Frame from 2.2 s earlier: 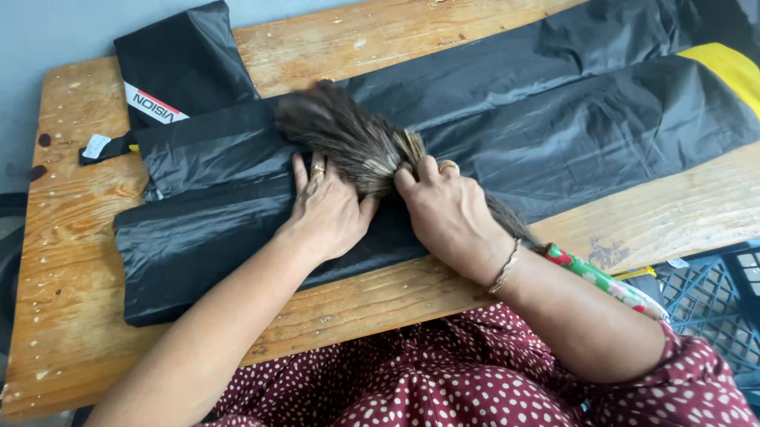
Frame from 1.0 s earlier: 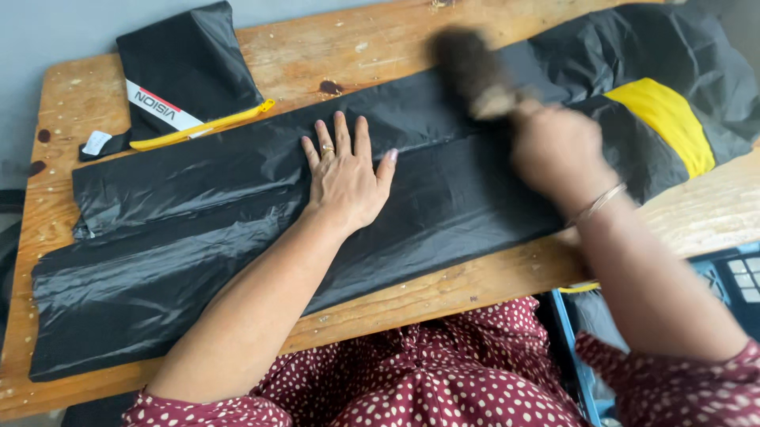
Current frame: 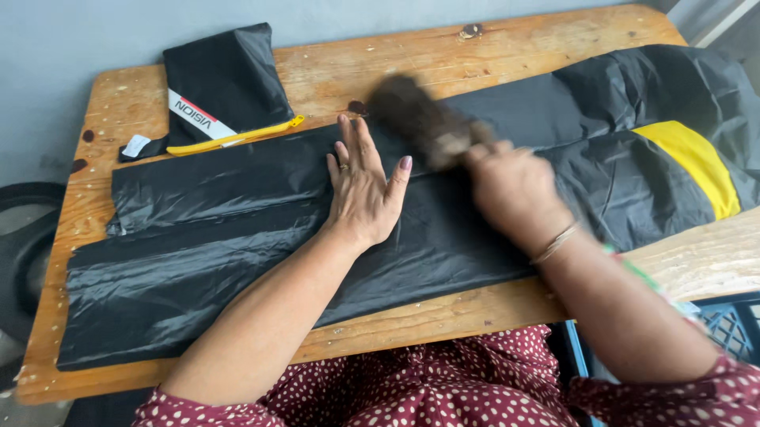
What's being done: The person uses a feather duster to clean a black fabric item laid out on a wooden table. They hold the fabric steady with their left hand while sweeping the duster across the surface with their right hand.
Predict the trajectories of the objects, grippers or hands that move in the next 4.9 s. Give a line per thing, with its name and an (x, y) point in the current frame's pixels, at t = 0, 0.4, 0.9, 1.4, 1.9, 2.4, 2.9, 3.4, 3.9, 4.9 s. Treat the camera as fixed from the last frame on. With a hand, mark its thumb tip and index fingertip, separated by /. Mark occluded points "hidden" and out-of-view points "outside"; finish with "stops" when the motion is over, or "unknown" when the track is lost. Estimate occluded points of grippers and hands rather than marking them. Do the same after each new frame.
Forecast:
feather duster with green floral handle: (473, 154) (440, 179) (545, 136) (527, 153) (478, 201) (462, 171) (439, 182) (439, 186) (561, 142) (468, 206)
long black fabric with yellow stripe: (425, 187) (420, 223) (427, 172) (420, 183) (400, 221) (407, 209) (413, 232) (373, 219) (320, 216) (316, 217)
left hand: (408, 160)/(360, 121) (407, 157)/(356, 116) (396, 151)/(347, 116) (364, 146)/(341, 115) (326, 135)/(322, 121) (382, 142)/(355, 131) (400, 196)/(369, 155) (337, 189)/(312, 153) (419, 183)/(402, 146) (413, 191)/(395, 181)
right hand: (488, 169)/(484, 166) (446, 202)/(445, 194) (562, 155)/(558, 155) (548, 170)/(540, 168) (502, 222)/(491, 221) (481, 189)/(475, 184) (452, 205)/(446, 201) (465, 210)/(444, 178) (590, 160)/(562, 132) (490, 233)/(466, 197)

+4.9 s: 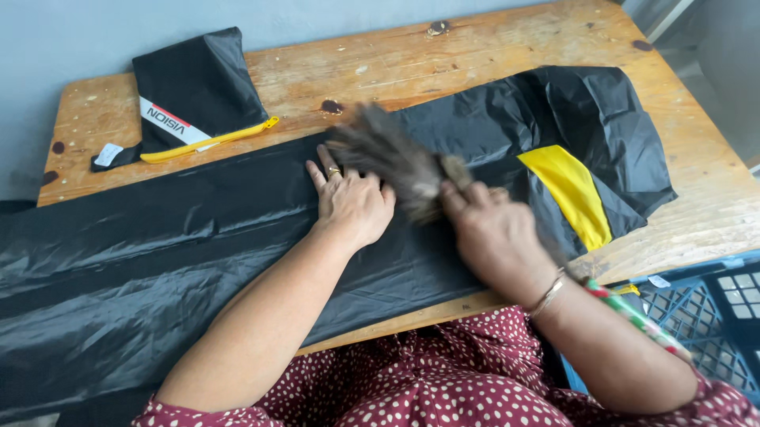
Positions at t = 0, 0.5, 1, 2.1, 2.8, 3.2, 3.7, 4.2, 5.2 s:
feather duster with green floral handle: (442, 196) (414, 194) (425, 159) (411, 177) (417, 172) (480, 160) (425, 197) (403, 221) (426, 211)
long black fabric with yellow stripe: (294, 216) (284, 217) (299, 218) (341, 231) (326, 238) (383, 208) (434, 177) (425, 186) (430, 186)
left hand: (389, 185)/(372, 177) (390, 180)/(373, 166) (390, 184)/(373, 156) (277, 103)/(284, 91) (353, 168)/(337, 162) (369, 236)/(335, 214) (406, 243)/(371, 222) (405, 249)/(375, 222) (382, 241)/(358, 235)
right hand: (464, 221)/(439, 188) (444, 221)/(422, 192) (460, 176)/(428, 147) (444, 196)/(419, 168) (430, 185)/(418, 153) (503, 180)/(504, 174) (466, 222)/(438, 196) (448, 230)/(410, 209) (467, 229)/(433, 200)

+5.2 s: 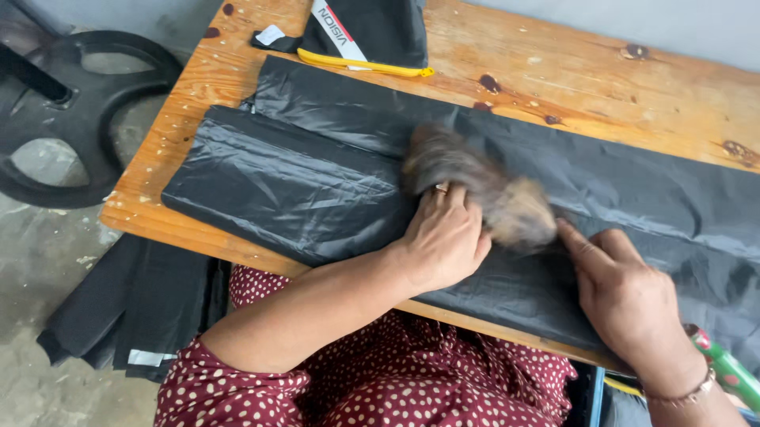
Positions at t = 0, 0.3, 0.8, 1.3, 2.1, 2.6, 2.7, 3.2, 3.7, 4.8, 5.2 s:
feather duster with green floral handle: (546, 228) (631, 191) (556, 139) (441, 145) (538, 149) (653, 233) (589, 267) (570, 251) (720, 238) (709, 244) (667, 265)
long black fabric with yellow stripe: (572, 206) (544, 210) (526, 201) (519, 253) (531, 207) (542, 214) (589, 200) (596, 221) (540, 209) (554, 207) (489, 205)
left hand: (490, 235)/(465, 218) (533, 270)/(502, 239) (513, 279)/(515, 223) (514, 279)/(512, 224) (514, 280)/(515, 220) (499, 273)/(502, 210) (494, 240)/(481, 195) (470, 194)/(459, 176) (474, 188)/(464, 169) (530, 191)/(507, 137) (474, 195)/(464, 147)
right hand: (581, 266)/(562, 222) (654, 228)/(650, 193) (574, 148)/(568, 133) (473, 162)/(451, 148) (557, 176)/(552, 154) (675, 281)/(658, 251) (617, 302)/(602, 275) (590, 299)/(576, 256) (734, 281)/(727, 277) (720, 287)/(714, 281) (682, 296)/(675, 277)

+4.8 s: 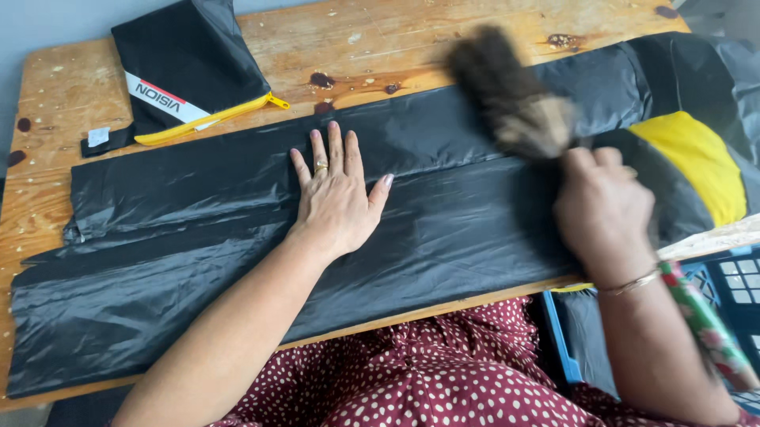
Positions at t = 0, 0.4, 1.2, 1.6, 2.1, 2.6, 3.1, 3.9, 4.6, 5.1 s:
feather duster with green floral handle: (558, 147) (519, 190) (541, 146) (428, 188) (489, 133) (526, 118) (442, 149) (473, 122) (485, 117) (364, 206)
long black fabric with yellow stripe: (418, 178) (363, 203) (280, 206) (277, 209) (278, 207) (275, 208) (277, 211) (275, 211) (279, 210) (245, 209)
left hand: (388, 175)/(348, 134) (341, 202)/(315, 161) (392, 190)/(370, 142) (377, 207)/(360, 200) (393, 190)/(369, 148) (391, 189)/(368, 148) (390, 191)/(368, 150) (389, 188)/(366, 149) (391, 181)/(360, 139) (349, 242)/(305, 209)
right hand: (582, 181)/(576, 177) (541, 212)/(530, 197) (559, 163)/(558, 161) (455, 221)/(446, 208) (514, 163)/(518, 163) (548, 141)/(548, 136) (469, 179)/(461, 169) (495, 143)/(493, 142) (508, 135)/(508, 133) (380, 232)/(382, 226)

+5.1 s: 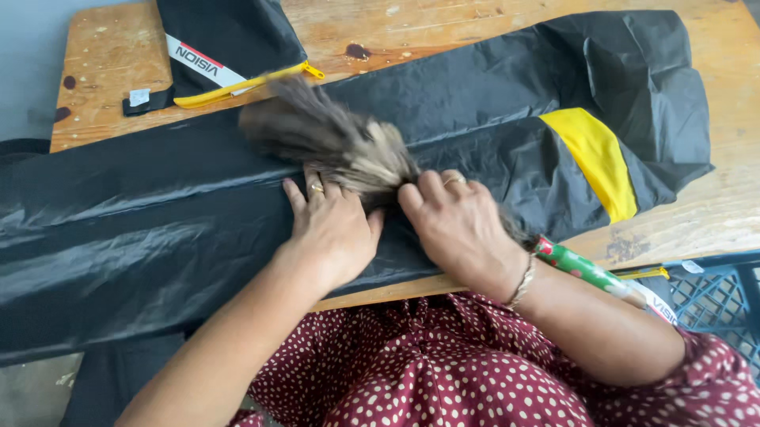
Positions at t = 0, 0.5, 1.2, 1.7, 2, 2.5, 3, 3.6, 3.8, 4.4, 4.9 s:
feather duster with green floral handle: (401, 180) (545, 92) (574, 118) (584, 116) (496, 140) (606, 112) (443, 183) (411, 208) (496, 125) (357, 188) (587, 114)
long black fabric with yellow stripe: (283, 176) (310, 163) (409, 164) (424, 156) (418, 175) (425, 155) (430, 115) (425, 146) (407, 157) (424, 153) (426, 152)
left hand: (382, 216)/(340, 181) (401, 207)/(360, 158) (387, 202)/(347, 154) (403, 207)/(368, 155) (409, 208)/(351, 143) (406, 207)/(344, 141) (409, 215)/(340, 143) (368, 211)/(303, 134) (364, 204)/(308, 134) (311, 177)/(272, 140) (343, 170)/(320, 132)
right hand: (415, 208)/(417, 202) (573, 117)/(570, 115) (593, 144)/(594, 150) (606, 146)/(603, 141) (534, 165)/(529, 171) (624, 145)/(623, 140) (473, 216)/(458, 205) (438, 239)/(427, 235) (522, 153)/(512, 150) (369, 219)/(365, 213) (599, 140)/(600, 139)

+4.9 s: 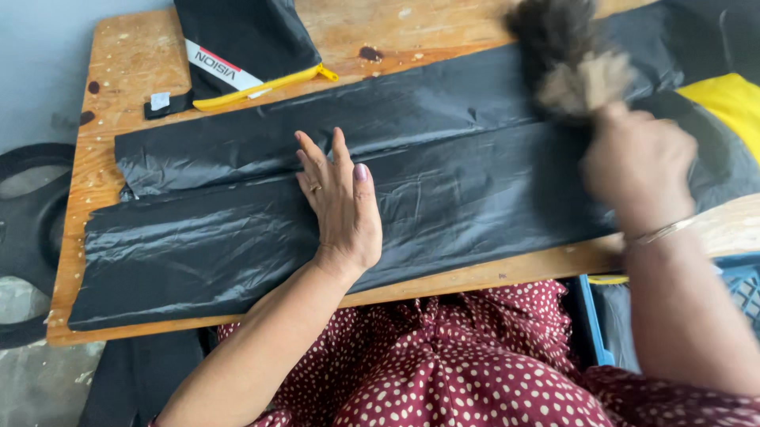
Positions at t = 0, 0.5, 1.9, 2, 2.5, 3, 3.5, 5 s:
feather duster with green floral handle: (601, 107) (446, 153) (615, 124) (586, 136) (561, 158) (572, 148) (566, 148) (470, 194)
long black fabric with yellow stripe: (442, 147) (469, 131) (445, 152) (443, 151) (452, 152) (446, 152) (445, 150) (407, 177)
left hand: (361, 165)/(336, 130) (385, 170)/(349, 132) (412, 193)/(369, 151) (412, 192)/(370, 150) (413, 197)/(373, 155) (402, 200)/(376, 160) (387, 120)/(345, 92) (396, 134)/(360, 101)
right hand: (615, 133)/(615, 132) (465, 181)/(461, 175) (626, 179)/(616, 130) (592, 188)/(587, 146) (562, 190)/(569, 169) (577, 189)/(579, 156) (577, 190)/(571, 164) (502, 247)/(487, 205)

